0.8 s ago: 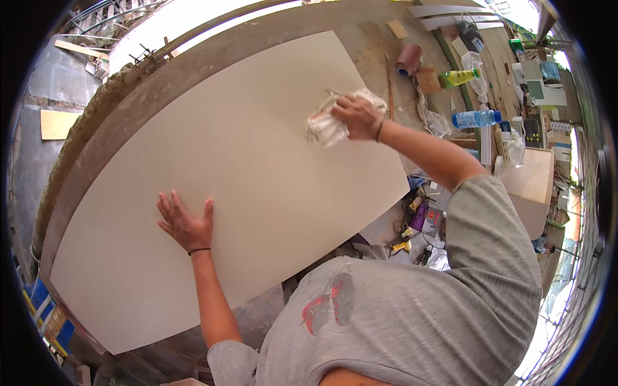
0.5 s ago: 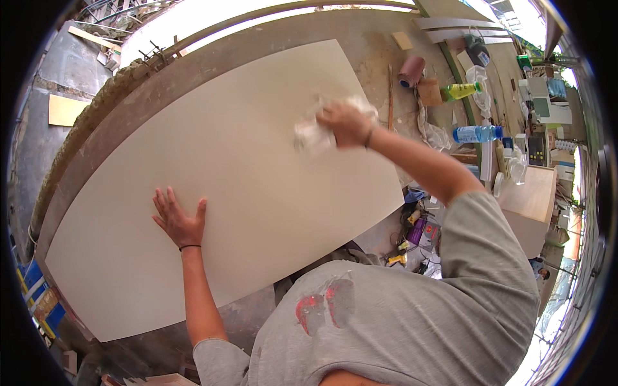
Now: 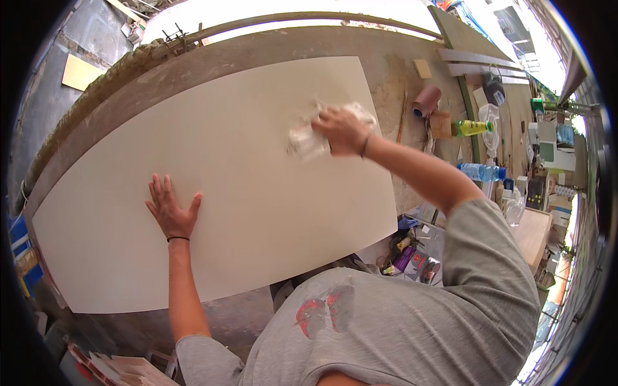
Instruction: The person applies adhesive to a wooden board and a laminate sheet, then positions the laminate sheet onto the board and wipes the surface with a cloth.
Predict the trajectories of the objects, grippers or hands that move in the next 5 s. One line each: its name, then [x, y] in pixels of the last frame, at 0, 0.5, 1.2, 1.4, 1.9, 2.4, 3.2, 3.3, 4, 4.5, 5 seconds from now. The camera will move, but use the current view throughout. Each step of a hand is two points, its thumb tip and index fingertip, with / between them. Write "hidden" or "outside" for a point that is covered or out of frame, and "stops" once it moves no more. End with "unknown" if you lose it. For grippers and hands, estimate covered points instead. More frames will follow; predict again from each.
crumpled white cloth: [323, 132] [316, 101] [325, 146] [335, 173] [352, 227] [371, 220] [338, 199] [320, 185] [274, 116] [325, 124] [140, 158]
right hand: [329, 130]/[318, 117] [326, 102]/[312, 87] [340, 149]/[332, 135] [352, 177]/[346, 165] [367, 232]/[362, 221] [377, 215]/[363, 221] [343, 195]/[324, 192] [330, 181]/[309, 177] [283, 113]/[259, 109] [328, 119]/[309, 117] [154, 142]/[138, 142]

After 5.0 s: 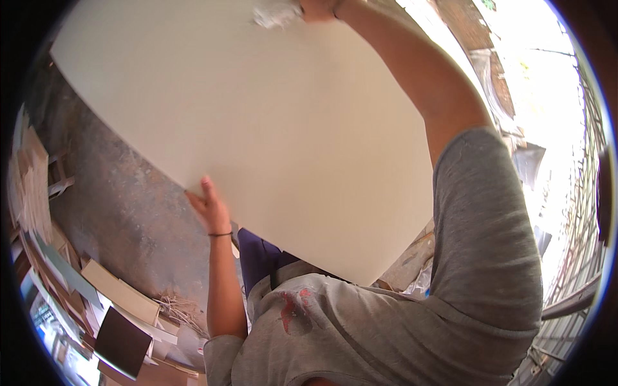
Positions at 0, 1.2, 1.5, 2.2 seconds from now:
crumpled white cloth: [280, 12] [366, 235] [362, 237] [211, 94]
left hand: [204, 177]/[195, 175] [137, 124]/[139, 116] [159, 120]/[159, 117] [143, 131]/[155, 114]
right hand: [307, 19]/[296, 3] [373, 230]/[359, 215] [373, 244]/[361, 229] [218, 94]/[198, 80]

